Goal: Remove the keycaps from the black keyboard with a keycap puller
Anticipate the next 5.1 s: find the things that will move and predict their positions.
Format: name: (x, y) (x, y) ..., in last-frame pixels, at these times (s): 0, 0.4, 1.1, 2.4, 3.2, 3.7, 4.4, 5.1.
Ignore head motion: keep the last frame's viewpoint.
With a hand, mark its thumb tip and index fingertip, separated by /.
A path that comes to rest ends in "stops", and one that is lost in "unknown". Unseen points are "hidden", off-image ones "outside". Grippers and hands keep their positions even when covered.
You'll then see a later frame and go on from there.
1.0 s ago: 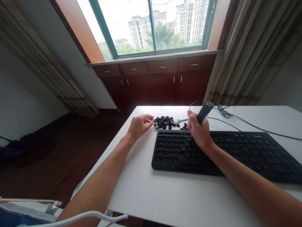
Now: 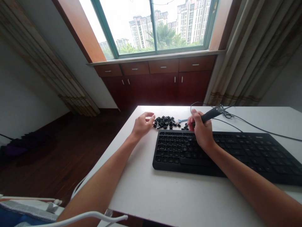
dark gray keycap puller: (204, 118) (204, 118) (201, 119) (198, 120) (206, 115) (197, 120) (190, 124) (189, 129)
left hand: (155, 116)/(155, 115) (167, 124)/(168, 120) (181, 134)/(180, 127) (180, 136)/(180, 131) (181, 138)/(183, 132) (184, 152)/(185, 148) (183, 151)/(185, 151) (183, 154)/(186, 155)
right hand: (192, 109)/(193, 123) (193, 109)/(191, 121) (192, 109)/(187, 124) (189, 111)/(186, 125) (191, 109)/(201, 125) (182, 117)/(193, 132) (179, 123)/(187, 136) (177, 127)/(185, 141)

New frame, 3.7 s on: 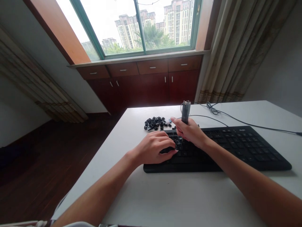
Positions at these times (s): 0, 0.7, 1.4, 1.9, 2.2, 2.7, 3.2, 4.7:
dark gray keycap puller: (185, 119) (179, 124) (178, 128) (177, 130) (179, 127) (182, 126) (188, 122) (189, 122)
black keycap: hidden hidden hidden hidden hidden hidden (179, 143) (148, 121)
left hand: (175, 152)/(175, 148) (174, 151)/(176, 150) (174, 155)/(176, 155) (177, 155)/(179, 156) (177, 156)/(182, 155) (178, 155)/(183, 154) (175, 152)/(179, 147) (149, 121)/(149, 120)
right hand: (171, 118)/(183, 132) (168, 123)/(177, 135) (166, 128)/(174, 141) (163, 130)/(175, 141) (166, 127)/(175, 140) (169, 125)/(176, 140) (175, 117)/(180, 135) (176, 118)/(183, 134)

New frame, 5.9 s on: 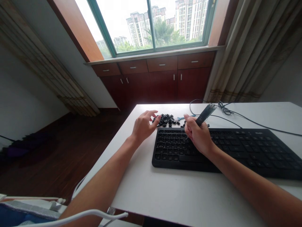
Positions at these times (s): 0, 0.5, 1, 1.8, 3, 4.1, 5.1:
dark gray keycap puller: (200, 120) (212, 109) (226, 118) (217, 120) (208, 126) (190, 121) (199, 120)
left hand: (160, 117)/(159, 112) (183, 140)/(182, 128) (190, 174)/(194, 136) (189, 150)/(189, 140) (188, 148)/(191, 143) (186, 146)/(188, 144) (188, 146)/(196, 145)
right hand: (185, 116)/(192, 133) (195, 104)/(204, 120) (209, 112)/(216, 127) (204, 114)/(206, 127) (195, 122)/(197, 138) (178, 121)/(188, 132) (186, 114)/(191, 132)

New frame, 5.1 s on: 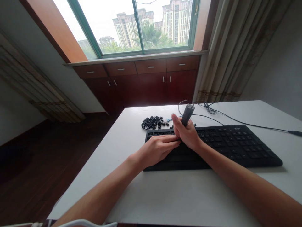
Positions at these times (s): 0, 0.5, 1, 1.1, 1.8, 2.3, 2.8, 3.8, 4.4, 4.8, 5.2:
dark gray keycap puller: (184, 120) (191, 120) (198, 120) (196, 122) (195, 122) (195, 121) (194, 122) (191, 123) (189, 125) (189, 125) (195, 119)
black keycap: hidden (164, 147) (158, 145) (159, 144) (146, 121) (147, 122) hidden hidden hidden hidden hidden
left hand: (175, 147)/(183, 145) (164, 152)/(165, 147) (157, 150)/(161, 144) (156, 149)/(161, 144) (147, 122)/(147, 119) (149, 122)/(150, 122) (176, 144)/(173, 129) (175, 140)/(176, 133) (175, 141)/(176, 134) (174, 140)/(174, 134) (173, 138)/(175, 128)
right hand: (172, 116)/(179, 133) (178, 114)/(184, 132) (184, 114)/(191, 134) (181, 115)/(188, 133) (183, 115)/(180, 127) (186, 114)/(182, 126) (186, 113)/(180, 128) (179, 116)/(177, 131) (177, 119)/(177, 133) (177, 119)/(176, 132) (186, 111)/(183, 124)

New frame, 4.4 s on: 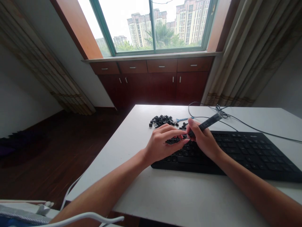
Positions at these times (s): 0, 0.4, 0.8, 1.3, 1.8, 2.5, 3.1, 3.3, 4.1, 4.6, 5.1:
dark gray keycap puller: (202, 127) (202, 127) (209, 121) (212, 119) (214, 118) (206, 121) (199, 119) (194, 118) (196, 123) (205, 120) (209, 120)
black keycap: hidden hidden hidden hidden hidden hidden hidden hidden hidden (193, 138) (165, 119)
left hand: (188, 141)/(189, 135) (186, 140)/(187, 134) (184, 138)/(186, 129) (187, 132)/(187, 123) (189, 133)/(190, 130) (187, 139)/(189, 136) (187, 140)/(190, 138) (186, 139)/(189, 138) (189, 145)/(197, 146) (187, 142)/(192, 140) (167, 118)/(166, 118)
right hand: (190, 120)/(188, 133) (191, 119)/(187, 133) (202, 112)/(196, 126) (202, 110)/(196, 123) (205, 108)/(198, 125) (193, 116)/(198, 132) (187, 116)/(193, 131) (183, 116)/(189, 131) (185, 119)/(190, 133) (194, 113)/(193, 132) (197, 111)/(199, 127)

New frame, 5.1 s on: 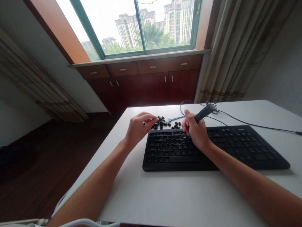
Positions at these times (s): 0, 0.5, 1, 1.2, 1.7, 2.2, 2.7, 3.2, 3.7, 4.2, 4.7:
black keycap: hidden hidden hidden hidden hidden hidden hidden (183, 136) (172, 131) (163, 127) (158, 121)
left hand: (157, 120)/(157, 119) (154, 121)/(156, 120) (156, 120)/(158, 118) (169, 130)/(172, 126) (184, 147)/(188, 139) (184, 145)/(188, 140) (185, 147)/(192, 142) (181, 139)/(184, 136) (174, 144)/(175, 134) (163, 129)/(164, 127) (158, 123)/(160, 120)
right hand: (185, 110)/(189, 126) (183, 112)/(187, 127) (186, 110)/(187, 126) (185, 110)/(189, 126) (183, 114)/(191, 129) (180, 118)/(188, 131) (182, 118)/(187, 132) (189, 111)/(192, 127) (187, 112)/(192, 127) stops

